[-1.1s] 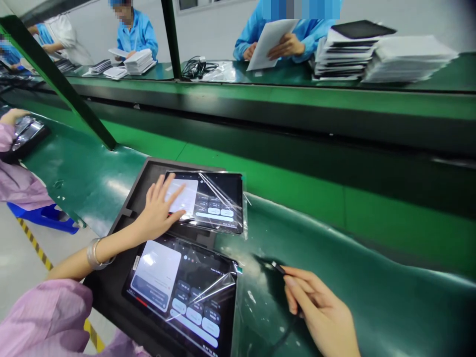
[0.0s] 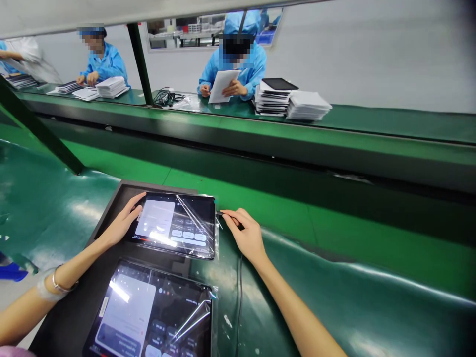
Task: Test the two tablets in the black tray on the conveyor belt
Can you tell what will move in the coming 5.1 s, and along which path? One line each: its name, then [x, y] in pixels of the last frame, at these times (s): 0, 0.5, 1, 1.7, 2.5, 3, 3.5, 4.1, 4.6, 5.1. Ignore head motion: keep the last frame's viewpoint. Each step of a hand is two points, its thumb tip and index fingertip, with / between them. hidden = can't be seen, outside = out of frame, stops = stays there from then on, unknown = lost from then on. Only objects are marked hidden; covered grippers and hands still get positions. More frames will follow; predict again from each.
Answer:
black charging cable: [240, 268] [234, 277] stops
left hand: [141, 206]/[146, 194] [154, 215]/[149, 196] [155, 321]/[173, 252] [170, 264]/[174, 237] [192, 274]/[197, 246] [192, 272]/[197, 246] [189, 261]/[195, 239] [188, 264]/[195, 243] outside/[221, 311] outside/[222, 312]
right hand: [226, 214]/[220, 214] [223, 220]/[224, 207] [248, 234]/[245, 226] [248, 235]/[242, 228] [245, 235]/[240, 229] [243, 236]/[238, 230] [244, 236]/[238, 231] [243, 236]/[239, 230] stops

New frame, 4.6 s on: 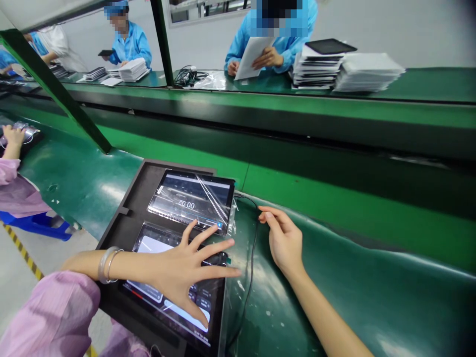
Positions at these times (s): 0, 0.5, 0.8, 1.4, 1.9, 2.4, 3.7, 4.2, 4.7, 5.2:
black charging cable: [254, 252] [256, 252] [257, 247] [268, 246] [285, 281] [252, 290] hidden hidden [245, 284] [244, 284]
left hand: [206, 331]/[239, 272] [206, 328]/[240, 274] [241, 224]/[246, 183] [241, 212]/[240, 190] [219, 202]/[220, 182] [132, 240]/[131, 223] [122, 220]/[139, 207] [122, 219]/[140, 208] [121, 219]/[140, 208] [121, 219]/[139, 204]
right hand: [266, 213]/[261, 208] [262, 213]/[259, 206] [242, 196]/[237, 194] [252, 200]/[242, 201] [281, 274]/[273, 265] [245, 290]/[238, 286] unknown

